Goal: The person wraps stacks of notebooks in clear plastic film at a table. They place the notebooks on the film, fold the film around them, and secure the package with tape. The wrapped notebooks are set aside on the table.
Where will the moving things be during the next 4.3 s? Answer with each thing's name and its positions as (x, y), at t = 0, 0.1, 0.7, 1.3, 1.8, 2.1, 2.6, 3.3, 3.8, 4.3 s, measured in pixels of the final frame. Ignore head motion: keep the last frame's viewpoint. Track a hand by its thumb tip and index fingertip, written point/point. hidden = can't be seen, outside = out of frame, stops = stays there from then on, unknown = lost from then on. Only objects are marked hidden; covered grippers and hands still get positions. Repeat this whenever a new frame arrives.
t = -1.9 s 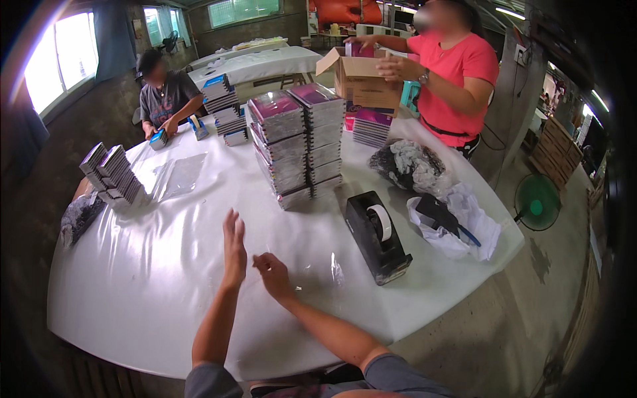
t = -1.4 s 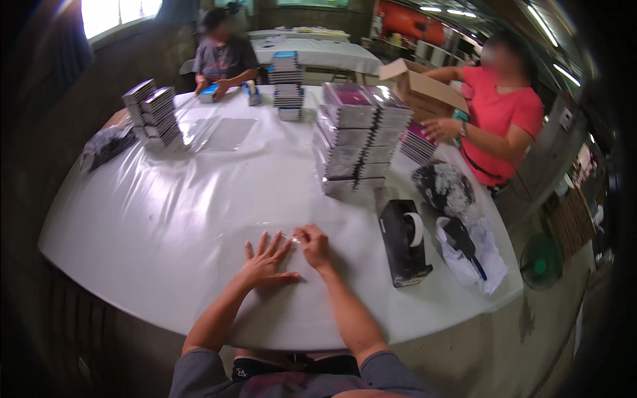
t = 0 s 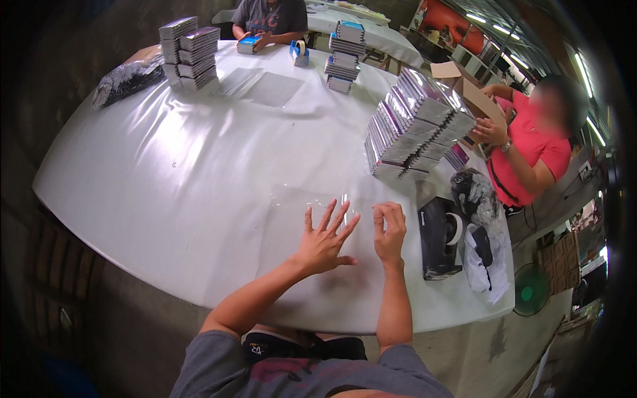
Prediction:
stack of blue spiral notebooks: (350, 30) (350, 30) (350, 30) (350, 30) (350, 30) (350, 30) (346, 29) (346, 31) (347, 31) (310, 23)
clear plastic film sheet: (326, 239) (326, 241) (330, 241) (320, 242) (324, 260) stops
left hand: (356, 263)/(357, 216) (356, 264)/(357, 215) (358, 301)/(379, 273) (384, 263)/(388, 260) (390, 231)/(400, 233) (388, 212)/(405, 224) (403, 251)/(419, 248) (402, 263)/(421, 266) (397, 270)/(412, 276) (365, 262)/(377, 276)
right hand: (374, 211)/(375, 208) (374, 213)/(375, 210) (374, 212)/(378, 208) (364, 219)/(366, 216) (324, 120)/(326, 113) (338, 54)/(340, 57) (354, 46)/(353, 19) (353, 41)/(353, 24) (359, 42)/(352, 25) (326, 38)/(323, 13)

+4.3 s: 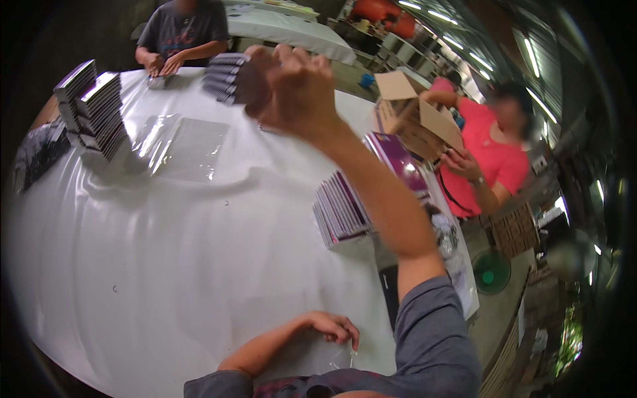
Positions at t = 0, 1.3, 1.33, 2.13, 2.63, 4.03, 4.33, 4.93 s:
stack of blue spiral notebooks: (235, 80) (304, 345) (303, 342) (303, 335) (310, 329) (333, 339) (354, 325) (355, 323)
clear plastic film sheet: (304, 343) (304, 343) (304, 343) (304, 343) (304, 343) (291, 323) (302, 324) (301, 328)
left hand: (340, 343)/(353, 349) (305, 362)/(282, 317) (304, 363)/(278, 317) (316, 356)/(288, 323) (317, 352)/(294, 321) (289, 349)/(265, 334) (277, 352)/(267, 332) (278, 368)/(265, 335)
right hand: (261, 99)/(256, 58) (302, 357)/(315, 308) (299, 354)/(306, 313) (297, 347)/(302, 314) (301, 338)/(307, 313) (336, 344)/(334, 321) (361, 324)/(351, 309) (364, 322)/(350, 307)

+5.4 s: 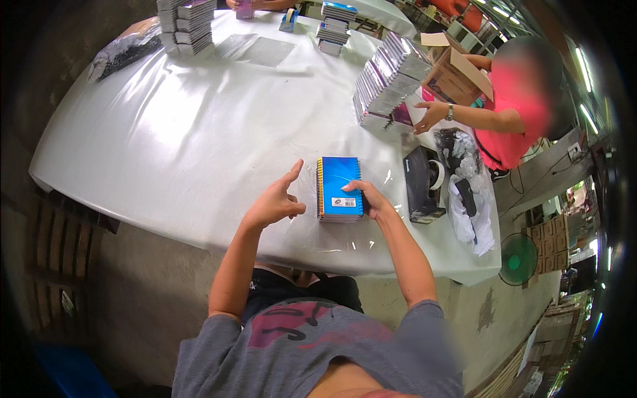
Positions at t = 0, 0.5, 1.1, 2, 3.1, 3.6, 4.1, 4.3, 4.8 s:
clear plastic film sheet: (333, 202) (350, 199) (346, 202) (341, 201) (347, 193) (345, 196) (353, 202) (345, 192) (343, 194)
left hand: (300, 210)/(300, 163) (330, 208)/(322, 159) (344, 219)/(342, 161) (321, 159)/(312, 148) (337, 218)/(344, 184) (335, 211)/(341, 186) (335, 210)/(345, 182) (343, 210)/(365, 181) (335, 208)/(356, 178)
right hand: (344, 188)/(338, 188) (344, 191)/(335, 190) (343, 193)/(336, 192) (341, 191)/(362, 168) (341, 192)/(362, 171) (346, 196)/(370, 176) (376, 213)/(386, 201) (358, 209)/(362, 191) (375, 174)/(380, 161)

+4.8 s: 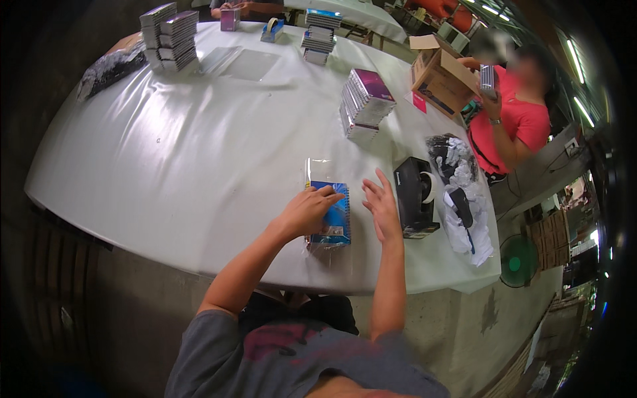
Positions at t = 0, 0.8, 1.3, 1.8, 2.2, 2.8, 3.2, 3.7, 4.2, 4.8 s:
left hand: (321, 228)/(342, 196) (329, 229)/(331, 196) (337, 242)/(337, 198) (336, 246)/(339, 198) (318, 232)/(321, 196) (337, 240)/(340, 199) (331, 210)/(327, 178) (322, 223)/(324, 191) stops
right hand: (362, 191)/(367, 175) (348, 208)/(328, 188) (345, 211)/(344, 206) (335, 216)/(332, 209) (333, 218)/(331, 210) (333, 216)/(331, 208) (332, 216)/(317, 171) (326, 247)/(322, 193) (436, 218)/(436, 219) (441, 224)/(435, 224)

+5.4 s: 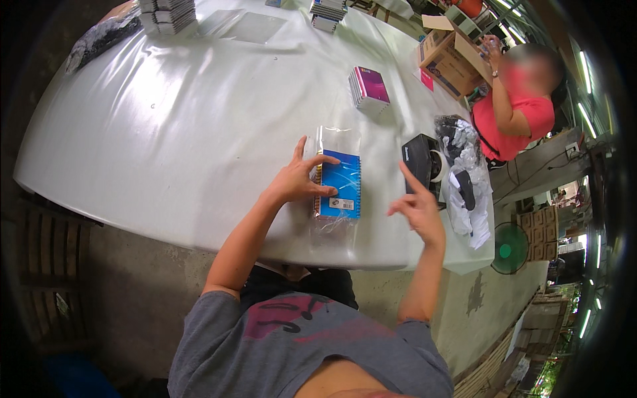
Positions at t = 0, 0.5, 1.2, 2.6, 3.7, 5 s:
left hand: (333, 194)/(334, 163) (334, 197)/(337, 164) (344, 202)/(313, 143) (331, 210)/(346, 186) (347, 155)/(359, 154) (337, 213)/(346, 186)
right hand: (394, 203)/(399, 171) (328, 177)/(346, 128) (345, 184)/(357, 157) (345, 212)/(372, 182) (347, 209)/(348, 187) (402, 211)/(422, 184)

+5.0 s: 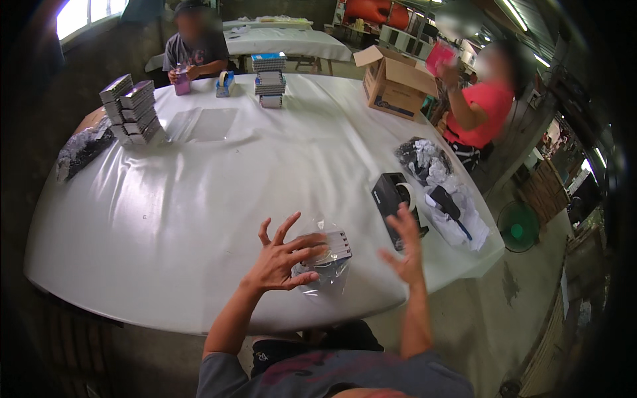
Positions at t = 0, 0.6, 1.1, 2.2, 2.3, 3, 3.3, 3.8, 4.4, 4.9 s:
left hand: (320, 276)/(322, 249) (308, 281)/(324, 249) (304, 278)/(325, 249) (305, 291)/(328, 256) (305, 291)/(328, 256) (329, 267)/(338, 257) (338, 256)/(331, 238) (336, 259)/(331, 248) (340, 244)/(334, 239) (330, 230)/(332, 219)
right hand: (380, 251)/(389, 220) (419, 222)/(417, 227) (425, 239)/(423, 241) (315, 246)/(309, 189) (315, 245)/(309, 188) (363, 266)/(350, 239) (341, 259)/(340, 248) (343, 260)/(345, 231) (351, 235)/(346, 229) (344, 225)/(346, 202)

